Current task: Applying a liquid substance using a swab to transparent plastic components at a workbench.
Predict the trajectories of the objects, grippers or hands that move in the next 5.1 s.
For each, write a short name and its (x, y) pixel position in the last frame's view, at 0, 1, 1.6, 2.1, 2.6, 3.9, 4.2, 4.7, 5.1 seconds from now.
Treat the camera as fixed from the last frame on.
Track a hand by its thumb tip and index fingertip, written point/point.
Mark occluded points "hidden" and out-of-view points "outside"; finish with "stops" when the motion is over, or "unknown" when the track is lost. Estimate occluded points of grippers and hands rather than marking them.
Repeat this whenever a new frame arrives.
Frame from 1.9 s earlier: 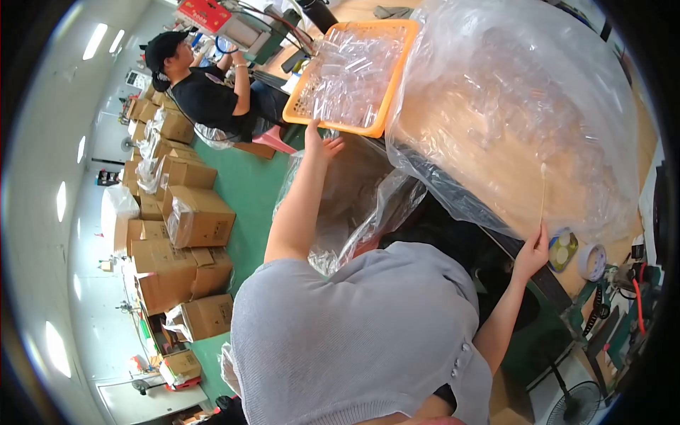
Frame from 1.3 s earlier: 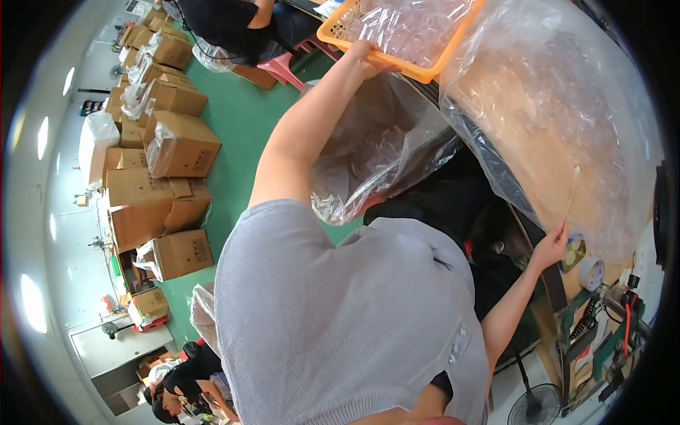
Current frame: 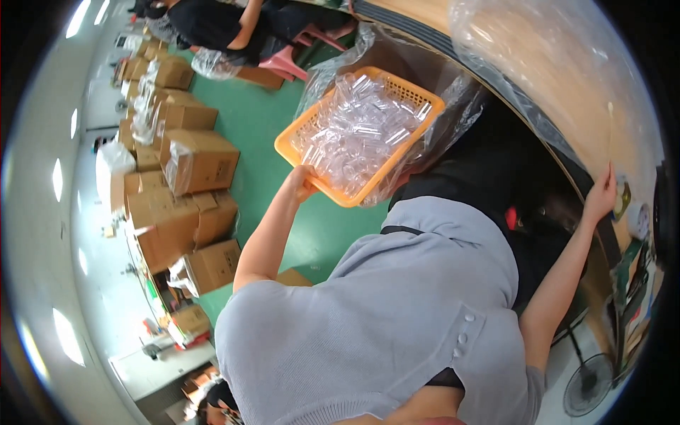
orange plastic basket: (359, 136) (380, 117) (375, 91) (309, 74) outside outside stops
wooden swab with white tip: (611, 136) (608, 137) (610, 139) hidden hidden hidden (612, 176) (439, 112) (438, 115)
heap of clear plastic tubes: (359, 133) (395, 126) hidden hidden (398, 112) stops
clear plastic liner bag: (425, 106) (425, 106) (425, 106) (425, 106) (425, 106) (425, 106) (377, 110) (359, 82) (376, 87)
left hand: (317, 171)/(321, 162) (376, 127)/(367, 102) (331, 123)/(341, 94) (242, 133)/(237, 114) (352, 35)/(352, 27) (403, 33)/(390, 28) (393, 84)/(377, 63) (316, 40)/(314, 46) (343, 43)/(342, 45)
right hand: (606, 169)/(610, 164) (603, 170)/(608, 163) (604, 172)/(608, 166) (596, 177)/(602, 172) (606, 170)/(609, 168) (617, 185)/(615, 191) (599, 167)/(589, 180) (446, 121)/(439, 111) (445, 126)/(442, 118)

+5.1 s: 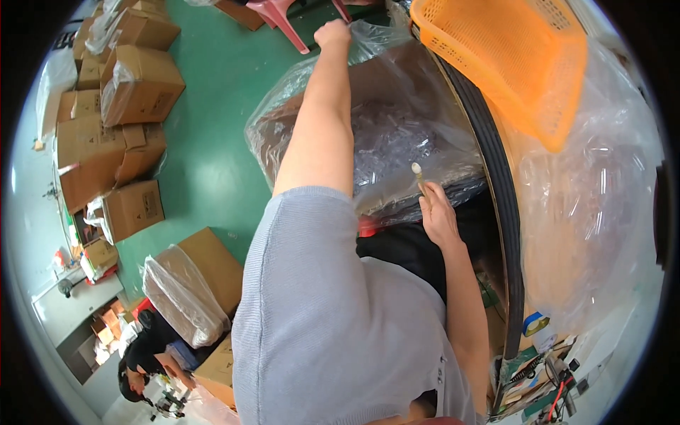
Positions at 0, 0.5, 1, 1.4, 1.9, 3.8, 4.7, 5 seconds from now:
wooden swab with white tip: (421, 183) (416, 185) (414, 184) (427, 186) (436, 196) (431, 177) (427, 182) (426, 188)
clear plastic liner bag: (372, 133) (363, 147) (364, 141) (367, 146) (392, 146) (339, 143) (356, 136) (376, 125)
left hand: (346, 29)/(342, 29) (319, 92)/(318, 87) (326, 42)/(324, 43) (389, 32)/(382, 26) (416, 20)/(407, 20) (180, 51)/(183, 54) (383, 41)/(384, 36) (400, 7)/(403, 9)
right hand: (423, 199)/(423, 186) (419, 202)/(421, 205) (418, 204)/(418, 208) (423, 205)/(419, 204) (431, 212)/(428, 211) (421, 202)/(417, 200) (420, 204)/(416, 204) (419, 207)/(417, 208)

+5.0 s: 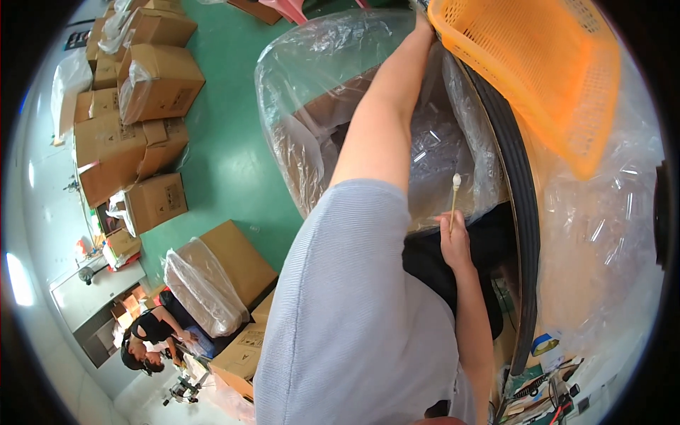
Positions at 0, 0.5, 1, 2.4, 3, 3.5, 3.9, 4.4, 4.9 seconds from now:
wooden swab with white tip: (455, 200) (470, 195) (500, 191) (480, 240) (484, 267) (489, 332) (479, 341) (479, 353) (478, 348)
clear plastic liner bag: (409, 127) (399, 138) (417, 145) (393, 128) (394, 145) (404, 164) stops
handful of clear plastic tubes: hidden hidden hidden hidden hidden hidden hidden (598, 212) (592, 225)
left hand: (438, 4)/(441, 7) (447, 50)/(447, 52) (417, 63)/(415, 63) (279, 129)/(273, 130) (399, 54)/(403, 45) (448, 110)/(455, 98) (580, 223)/(589, 230) (602, 230)/(600, 200) (592, 236)/(596, 216)
right hand: (445, 219)/(444, 219) (475, 210)/(480, 192) (493, 209)/(503, 190) (480, 251)/(490, 231) (485, 274)/(492, 256) (490, 322)/(502, 311) (483, 336)/(490, 325) (475, 352)/(478, 340) (476, 348)/(478, 336)

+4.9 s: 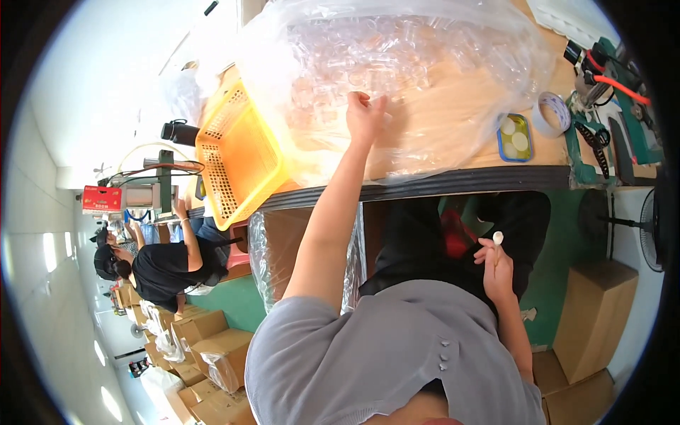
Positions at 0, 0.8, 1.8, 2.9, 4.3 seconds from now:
wooden swab with white tip: (497, 245) (490, 244) (447, 187) (429, 215) (460, 198)
handful of clear plastic tubes: (372, 103) (347, 96) (376, 175) (370, 196) (246, 170)
left hand: (382, 100)/(364, 100) (358, 91)/(338, 88) (339, 154)/(365, 153) (360, 188)/(368, 172) (245, 160)/(233, 159)
right hand: (490, 249)/(481, 243) (485, 249)/(477, 242) (488, 221)/(481, 204) (480, 235)/(470, 220) (494, 229)/(489, 216)

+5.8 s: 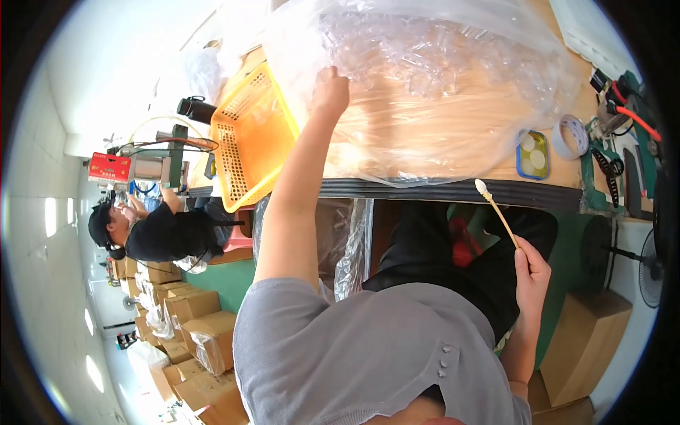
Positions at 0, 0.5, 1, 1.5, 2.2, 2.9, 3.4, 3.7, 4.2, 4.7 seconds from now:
wooden swab with white tip: (498, 214) (506, 217) (504, 217) (473, 194) (470, 196) (461, 218) (469, 210) (553, 184) (551, 180) (566, 189)
handful of clear plastic tubes: hidden (328, 78) (356, 93) (407, 167) (406, 180) (400, 170) (263, 131) hidden hidden hidden
left hand: (337, 90)/(341, 88) (343, 92)/(348, 86) (360, 93)/(366, 92) (399, 169)/(404, 157) (396, 182)/(403, 171) (390, 176)/(391, 164) (256, 145)/(267, 131) (322, 117)/(326, 106) (404, 89)/(407, 75) (394, 68)/(395, 66)
right hand: (519, 251)/(518, 237) (523, 257)/(522, 245) (522, 257)/(521, 244) (508, 232)/(505, 215) (507, 232)/(503, 217) (504, 249)/(499, 232) (505, 244)/(502, 229) (565, 225)/(567, 212) (564, 214)/(565, 203) (571, 231)/(573, 219)

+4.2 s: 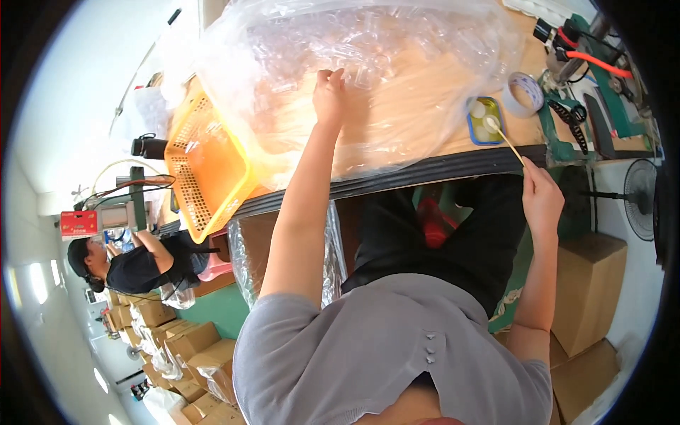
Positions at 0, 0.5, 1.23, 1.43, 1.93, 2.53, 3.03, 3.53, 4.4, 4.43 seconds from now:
wooden swab with white tip: (507, 141) (524, 146) (512, 163) (515, 163) (510, 165) (516, 169) (504, 166) (500, 172) (417, 168) (418, 167)
handful of clear plastic tubes: hidden hidden hidden hidden (327, 68) (334, 91) (313, 94) (337, 81) (351, 161) (350, 161)
left hand: (341, 85)/(341, 71) (326, 68)/(327, 65) (356, 83)/(349, 55) (358, 83)/(347, 67) (349, 78)/(337, 68) (351, 92)/(336, 90) (305, 71)/(314, 77) (319, 62)/(336, 77) (318, 143)/(339, 154) (317, 143)/(338, 154)
right hand: (528, 172)/(526, 161) (540, 186)/(539, 175) (528, 204)/(526, 193) (529, 206)/(528, 194) (525, 207)/(523, 194) (529, 210)/(527, 199) (520, 205)/(518, 193) (516, 213)/(514, 201) (464, 193)/(456, 177) (463, 195)/(455, 179)

